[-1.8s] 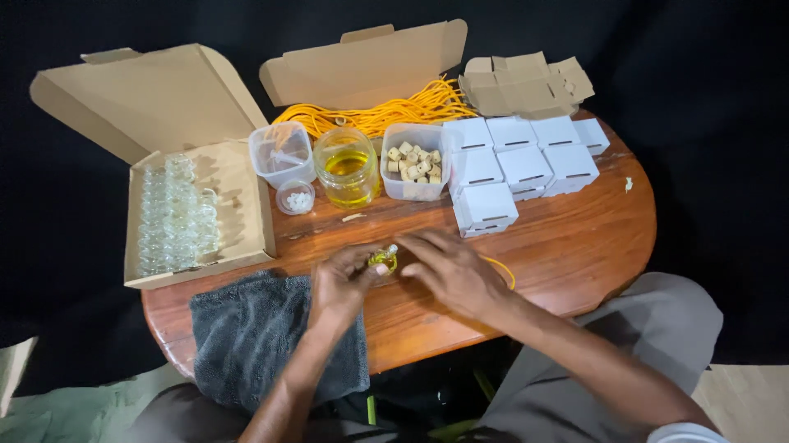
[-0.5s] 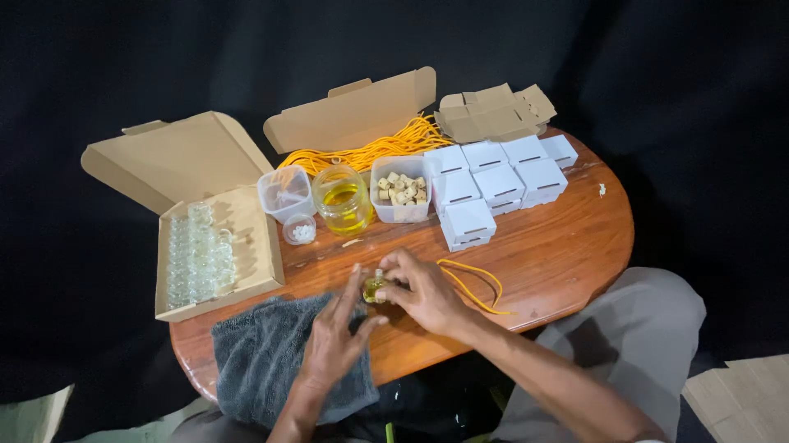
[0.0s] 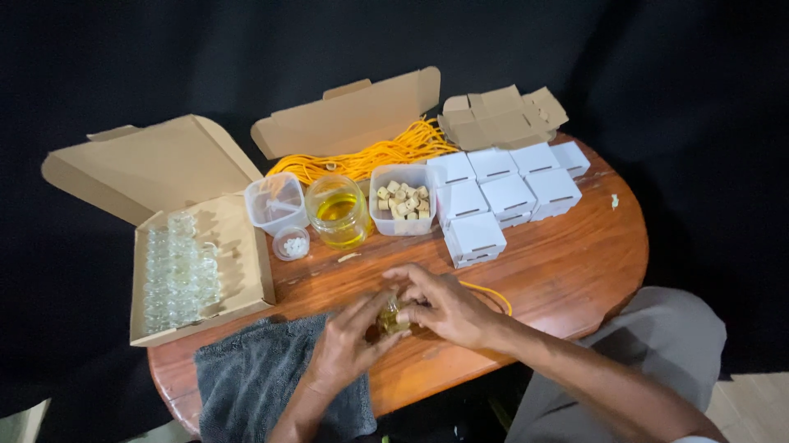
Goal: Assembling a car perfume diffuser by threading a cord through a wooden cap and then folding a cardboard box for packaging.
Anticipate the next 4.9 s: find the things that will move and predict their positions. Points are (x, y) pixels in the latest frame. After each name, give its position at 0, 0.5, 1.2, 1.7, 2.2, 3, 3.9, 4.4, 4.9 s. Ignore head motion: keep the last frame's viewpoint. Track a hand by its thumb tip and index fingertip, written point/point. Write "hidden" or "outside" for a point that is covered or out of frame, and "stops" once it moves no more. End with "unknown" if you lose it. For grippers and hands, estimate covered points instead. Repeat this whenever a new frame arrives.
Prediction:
small glass bottle of yellow perfume: (392, 316) (353, 275) (343, 281) (333, 275) (397, 313) (368, 293) (334, 271) (406, 315) (336, 272)
left hand: (399, 331)/(392, 289) (358, 289)/(344, 258) (350, 288)/(339, 265) (356, 290)/(345, 275) (397, 310)/(385, 290) (383, 300)/(361, 288) (359, 277)/(339, 272) (405, 312)/(395, 297) (357, 278)/(334, 270)

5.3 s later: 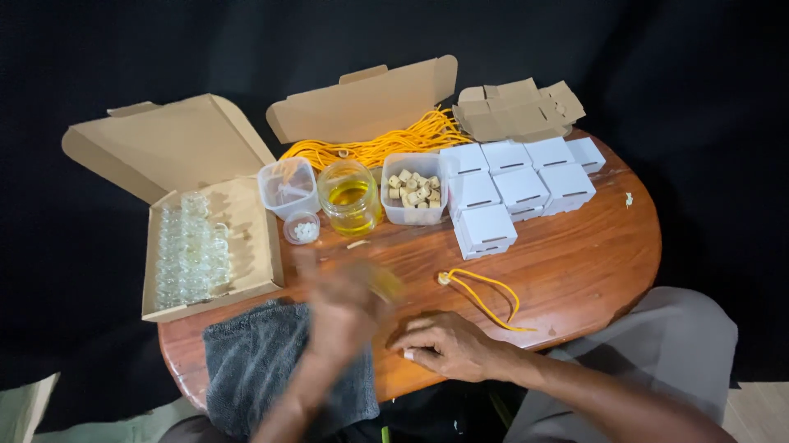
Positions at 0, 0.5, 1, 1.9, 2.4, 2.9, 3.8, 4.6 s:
small glass bottle of yellow perfume: (386, 285) (365, 266) (389, 289) (405, 313) (407, 315) (412, 325) (350, 279) (383, 291)
left hand: (325, 274)/(358, 264) (377, 277)/(353, 245) (389, 282)/(381, 268) (404, 338)/(383, 260) (413, 328)/(384, 262) (418, 339)/(400, 280) (376, 295)/(363, 269) (388, 302)/(377, 270)
right hand: (404, 353)/(395, 352) (403, 352)/(391, 349) (402, 353)/(390, 352) (414, 324)/(404, 289) (405, 333)/(403, 295) (408, 339)/(424, 318) (434, 287)/(421, 266) (438, 281)/(424, 268)

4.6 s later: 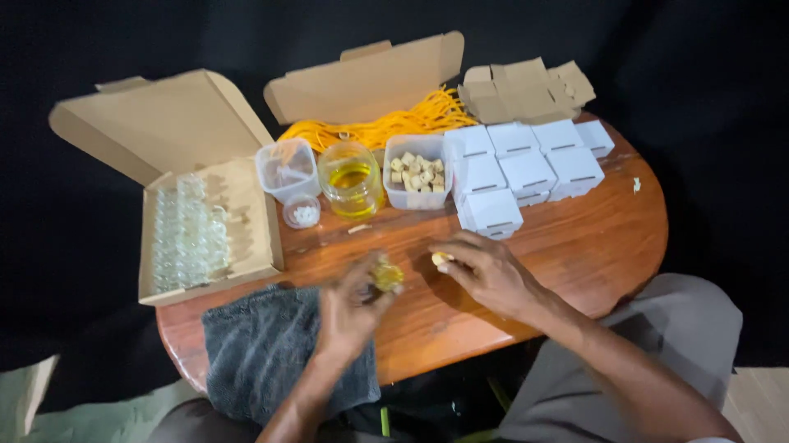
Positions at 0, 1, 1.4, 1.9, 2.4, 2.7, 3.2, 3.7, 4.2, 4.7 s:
small glass bottle of yellow perfume: (387, 277) (421, 301) (417, 301) (417, 302) (417, 300) (415, 298) (411, 299) (413, 301) (422, 277) (379, 311)
wooden cap with orange cord: (440, 258) (430, 279) (429, 283) (434, 287) (432, 286) (430, 285) (426, 287) (428, 293) (436, 272) (391, 305)
left hand: (392, 288)/(381, 256) (419, 319)/(427, 272) (412, 315)/(407, 253) (410, 317)/(397, 251) (412, 313)/(394, 246) (412, 312)/(394, 246) (408, 311)/(390, 244) (409, 313)/(398, 248) (371, 330)/(342, 296) (379, 334)/(366, 290)
right hand: (443, 267)/(429, 254) (431, 281)/(420, 270) (433, 288)/(422, 279) (430, 303)/(439, 287) (427, 300)/(418, 283) (426, 303)/(420, 274) (428, 295)/(428, 291) (430, 295)/(434, 297) (437, 280)/(431, 267) (382, 311)/(387, 304)

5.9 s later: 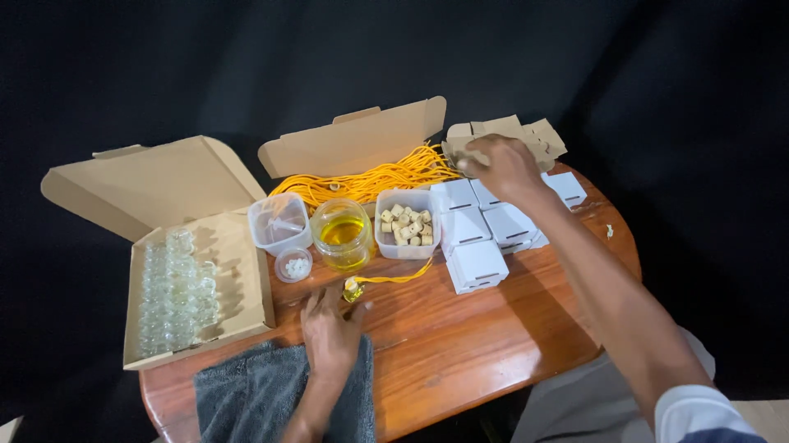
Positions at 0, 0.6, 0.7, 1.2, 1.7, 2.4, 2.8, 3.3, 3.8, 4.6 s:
small foldable white and brown cardboard box: (508, 141) (508, 143) (512, 133) (420, 346) (424, 338) (430, 360) (432, 373) (434, 377) (436, 384) (433, 370)
left hand: (368, 306)/(345, 291) (354, 308)/(350, 297) (367, 318)/(370, 315) (401, 344)/(399, 325) (386, 340)/(373, 306) (411, 350)/(405, 321) (407, 347)/(402, 318) (408, 350)/(403, 317) (419, 355)/(417, 316) (405, 347)/(401, 313)
right hand: (464, 164)/(467, 150) (487, 149)/(478, 142) (504, 147)/(495, 133) outside/(462, 428) (449, 307)/(449, 285) (449, 320)/(441, 310) (448, 322)/(434, 309) (444, 329)/(434, 307) (446, 337)/(430, 324) (456, 314)/(443, 304)

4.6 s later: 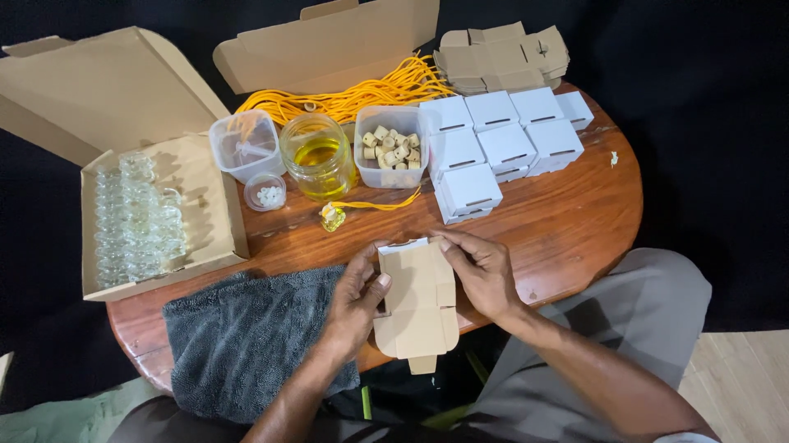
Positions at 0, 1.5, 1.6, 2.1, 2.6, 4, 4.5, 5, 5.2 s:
small glass bottle of yellow perfume: (332, 219) (332, 219) (332, 219) (332, 219) (332, 219) (332, 219) (330, 219) (375, 275) (377, 274)
wooden cap with orange cord: (329, 212) (329, 212) (329, 212) (329, 212) (329, 212) (329, 212) (351, 229) (378, 251) (379, 251)
small foldable white and brown cardboard box: (415, 299) (427, 313) (423, 313) (394, 280) (400, 289) (402, 273) (402, 270) (392, 275) (394, 276)
left hand: (387, 277)/(384, 243) (404, 279)/(403, 252) (392, 275)/(395, 256) (375, 275)/(375, 244) (382, 270)/(379, 250) (368, 264)/(364, 267) (366, 261)/(366, 248) (345, 264)/(360, 249) (346, 263)/(363, 246)
right hand: (442, 242)/(427, 231) (418, 322)/(400, 247) (409, 315)/(397, 251) (412, 285)/(390, 246) (405, 267)/(384, 249) (373, 306)/(392, 235) (331, 215)/(319, 221) (376, 261)/(370, 254) (374, 261)/(370, 254)

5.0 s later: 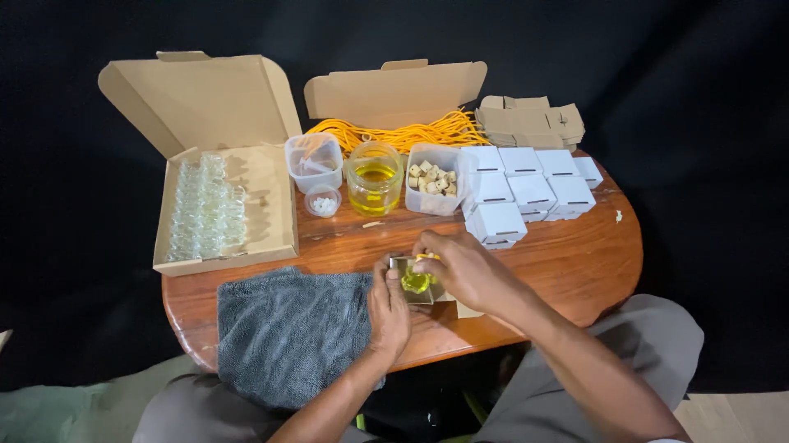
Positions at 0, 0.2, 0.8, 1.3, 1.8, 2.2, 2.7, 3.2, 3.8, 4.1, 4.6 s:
wooden cap with orange cord: (423, 258) (422, 260) (416, 262) (415, 265) (409, 262) (410, 268) (411, 266) (407, 269) (409, 270) (415, 272) (416, 276)
left hand: (386, 270)/(398, 260) (386, 269)/(399, 259) (411, 270)/(401, 254) (399, 266)/(399, 254) (399, 265)/(398, 255) (402, 266)/(399, 254) (407, 266)/(399, 255) (410, 267)/(402, 258) (417, 274)/(406, 256) (432, 277)/(412, 252) (432, 279)/(413, 256)
right hand: (421, 267)/(415, 260) (417, 267)/(414, 261) (443, 284)/(432, 261) (429, 272)/(423, 261) (417, 268)/(423, 280) (422, 309)/(422, 306) (422, 282)/(427, 285) (498, 310)/(523, 275) (415, 333)/(422, 248) (434, 342)/(427, 253) (441, 329)/(439, 263)

